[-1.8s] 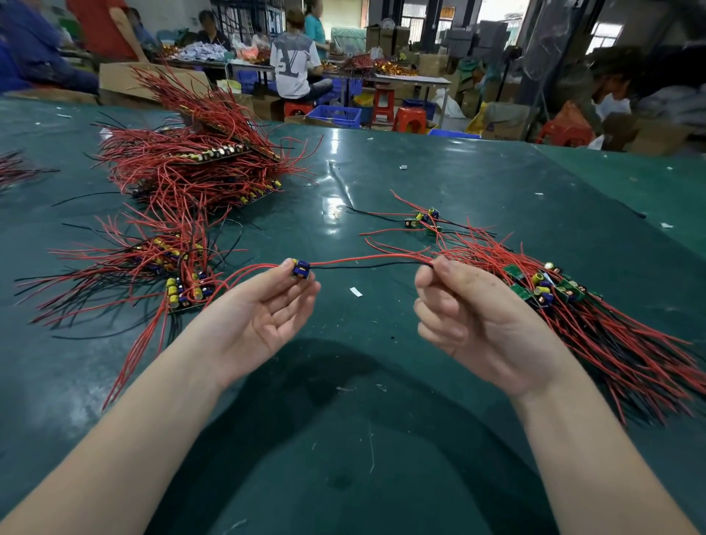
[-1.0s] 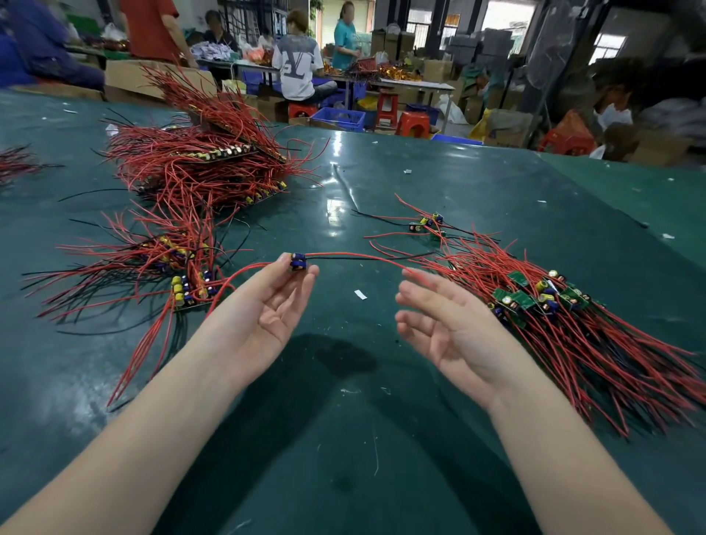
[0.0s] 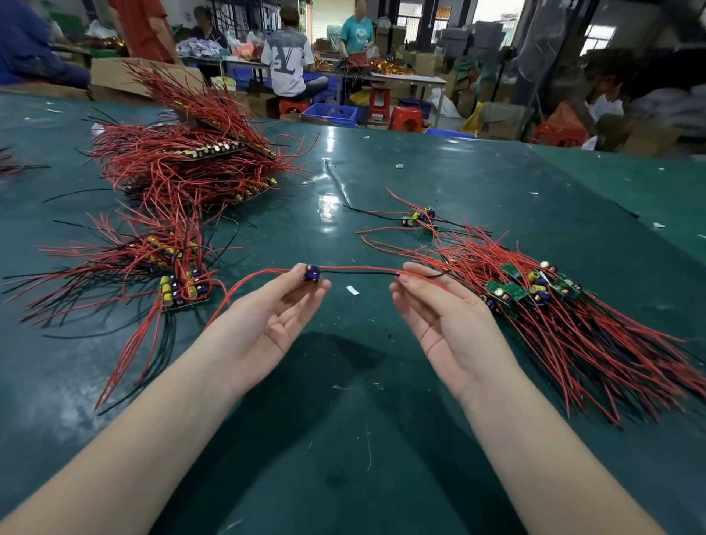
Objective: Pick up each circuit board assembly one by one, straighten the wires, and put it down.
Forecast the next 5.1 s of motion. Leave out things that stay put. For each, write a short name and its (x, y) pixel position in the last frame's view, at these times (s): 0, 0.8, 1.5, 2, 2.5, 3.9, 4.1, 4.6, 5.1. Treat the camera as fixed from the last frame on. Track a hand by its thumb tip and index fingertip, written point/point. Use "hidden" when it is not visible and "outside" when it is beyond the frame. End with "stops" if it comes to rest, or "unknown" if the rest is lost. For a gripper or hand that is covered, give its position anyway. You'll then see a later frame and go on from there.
small circuit board with red and black wires: (312, 272) (300, 271) (290, 267) (297, 271) (303, 276) (348, 295) (354, 299) (348, 308) (350, 301)
left hand: (303, 269)/(314, 276) (290, 266)/(301, 273) (282, 263)/(290, 268) (289, 264)/(299, 273) (297, 269)/(305, 279) (341, 291)/(353, 302) (327, 285)/(335, 279) (322, 282)/(334, 277) (320, 284)/(335, 277)
right hand: (397, 281)/(402, 269) (413, 270)/(414, 267) (391, 275)/(407, 261) (395, 306)/(390, 298) (428, 299)/(418, 290) (352, 299)/(345, 284) (358, 301)/(354, 288) (348, 318)/(342, 302) (358, 313)/(344, 293)

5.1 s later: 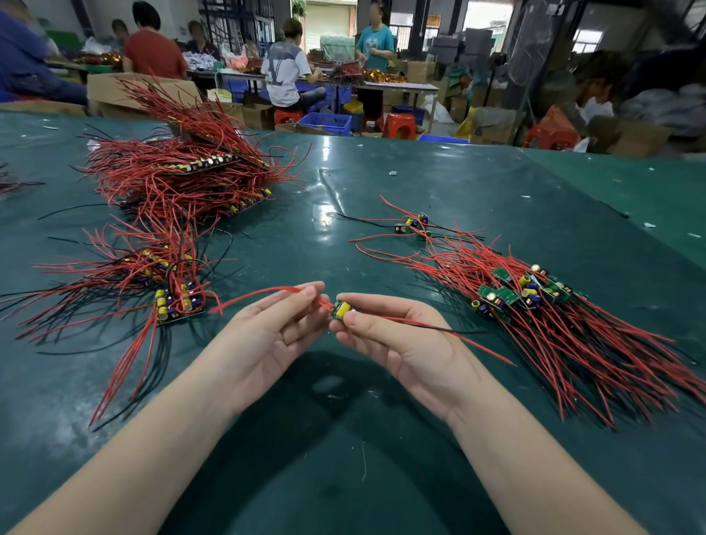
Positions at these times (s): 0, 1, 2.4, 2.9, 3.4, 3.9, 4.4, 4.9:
small circuit board with red and black wires: (341, 310) (357, 301) (380, 300) (389, 297) (378, 301) (354, 310) (342, 315) (343, 316)
left hand: (311, 294)/(326, 287) (300, 279)/(324, 278) (296, 290)/(321, 303) (293, 273)/(312, 261) (316, 305)/(327, 284) (313, 293)/(322, 299) (316, 299)/(326, 293) (325, 311)/(329, 293)
right hand: (348, 322)/(334, 303) (359, 310)/(350, 296) (384, 306)/(380, 296) (388, 298)/(384, 295) (377, 302)/(373, 299) (354, 314)/(350, 307) (347, 321)/(342, 309) (346, 325)/(339, 306)

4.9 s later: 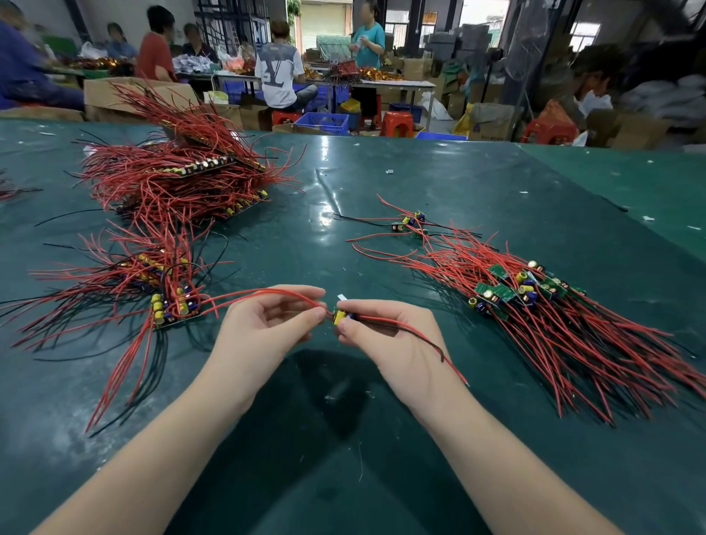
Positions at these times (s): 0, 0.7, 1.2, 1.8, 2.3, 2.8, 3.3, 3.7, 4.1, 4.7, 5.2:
small circuit board with red and black wires: (339, 317) (340, 313) (344, 308) (345, 308) (346, 311) (344, 317) (348, 315) (355, 311) (357, 310) (360, 307) (366, 290)
left hand: (321, 312)/(324, 294) (310, 299)/(321, 288) (308, 295)/(323, 287) (290, 283)/(308, 271) (282, 277)/(289, 258) (274, 266)/(287, 257) (253, 255)/(271, 250) (249, 266)/(261, 270) (268, 272)/(277, 273) (261, 269)/(273, 271) (247, 270)/(255, 274)
right hand: (342, 326)/(335, 306) (341, 320)/(336, 302) (343, 314)/(338, 297) (348, 318)/(343, 301) (347, 318)/(344, 308) (344, 325)/(339, 317) (349, 324)/(344, 316) (355, 318)/(353, 305) (358, 316)/(353, 304) (363, 313)/(357, 301) (378, 299)/(364, 284)

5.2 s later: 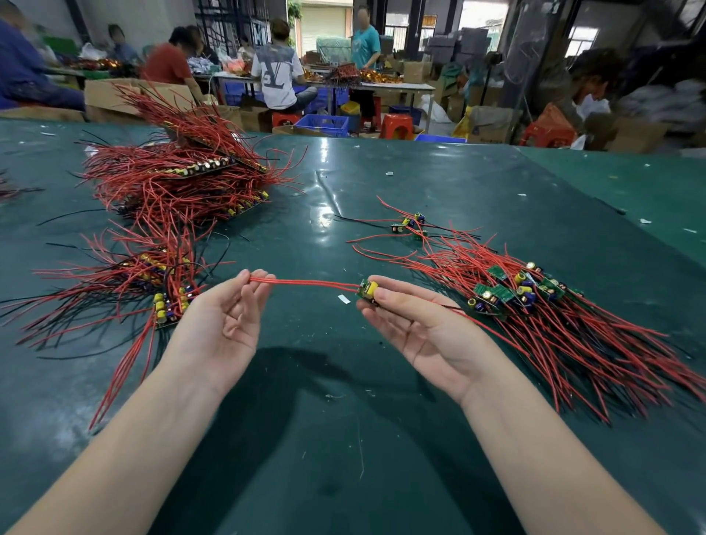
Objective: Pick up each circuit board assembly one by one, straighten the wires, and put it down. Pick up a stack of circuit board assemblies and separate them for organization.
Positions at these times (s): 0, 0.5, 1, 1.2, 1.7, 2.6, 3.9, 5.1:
small circuit board with red and black wires: (367, 290) (356, 282) (353, 278) (350, 278) (354, 284) (523, 256) hidden hidden
left hand: (250, 271)/(258, 274) (230, 261)/(243, 263) (228, 264)/(242, 265) (226, 266)/(237, 267) (243, 274)/(247, 273) (261, 285)/(290, 281) (182, 251)/(194, 230) (258, 291)/(274, 283)
right hand: (380, 299)/(366, 284) (432, 259)/(379, 282) (451, 256)/(394, 268) (459, 258)/(399, 263) (452, 260)/(403, 254) (530, 243)/(509, 255) (518, 269)/(508, 256) (441, 291)/(424, 273)

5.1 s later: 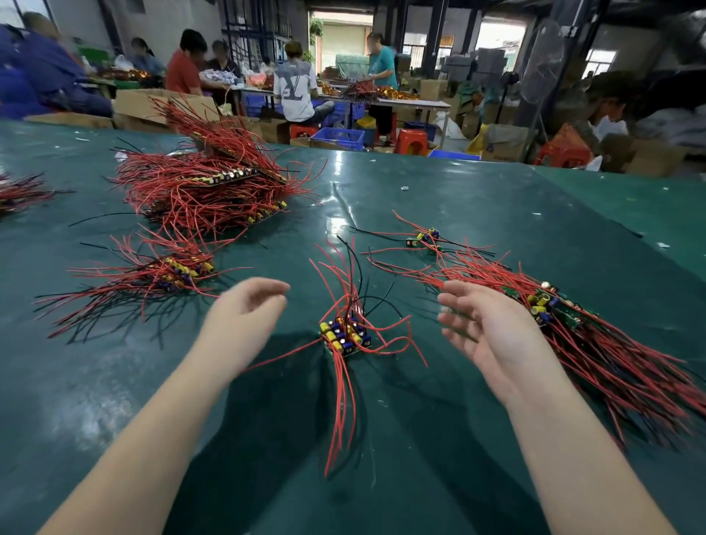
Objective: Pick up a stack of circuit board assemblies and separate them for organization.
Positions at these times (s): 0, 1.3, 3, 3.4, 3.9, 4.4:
panel of joined wired circuit boards: (345, 334) (337, 317) (355, 313) (355, 315) (356, 317) (357, 322)
left hand: (279, 297)/(294, 290) (322, 314)/(322, 306) (352, 338)/(360, 323) (349, 340)/(356, 326) (361, 353)/(364, 322) (351, 346)/(366, 329)
right hand: (457, 305)/(441, 287) (372, 329)/(372, 304) (353, 343)/(350, 336) (361, 339)/(356, 318) (364, 348)/(351, 325) (367, 346)/(349, 326)

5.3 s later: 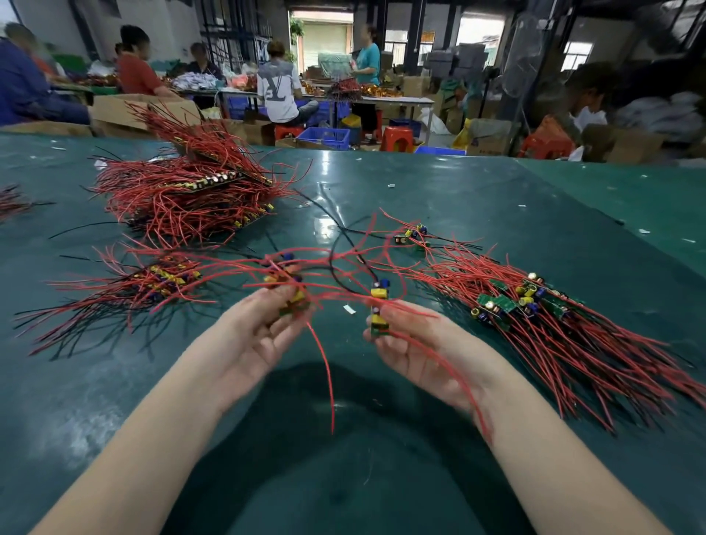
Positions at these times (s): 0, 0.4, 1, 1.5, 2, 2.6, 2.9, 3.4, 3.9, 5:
panel of joined wired circuit boards: (286, 285) (245, 277) (164, 299) (149, 329) stops
small circuit board with red and black wires: (381, 290) (406, 282) (424, 278) (383, 293) (358, 308) (344, 330) (339, 325) (331, 331) (300, 299) (223, 320)
small circuit board with red and black wires: (378, 323) (401, 307) (408, 301) (382, 322) (367, 334) (364, 342) (357, 343) (352, 349) (363, 329) (363, 329)
left hand: (294, 289)/(299, 289) (255, 280)/(253, 275) (182, 297)/(178, 294) (275, 291)/(275, 242) (309, 305)/(306, 274) (350, 355)/(351, 319) (344, 337)/(346, 317) (337, 345)/(345, 330) (294, 292)/(306, 294) (363, 338)/(382, 353)
right hand: (378, 314)/(363, 308) (395, 300)/(391, 292) (408, 294)/(403, 289) (378, 321)/(373, 310) (360, 342)/(351, 328) (354, 363)/(357, 347) (347, 365)/(353, 350) (345, 375)/(343, 353) (354, 352)/(354, 328) (357, 314)/(360, 318)

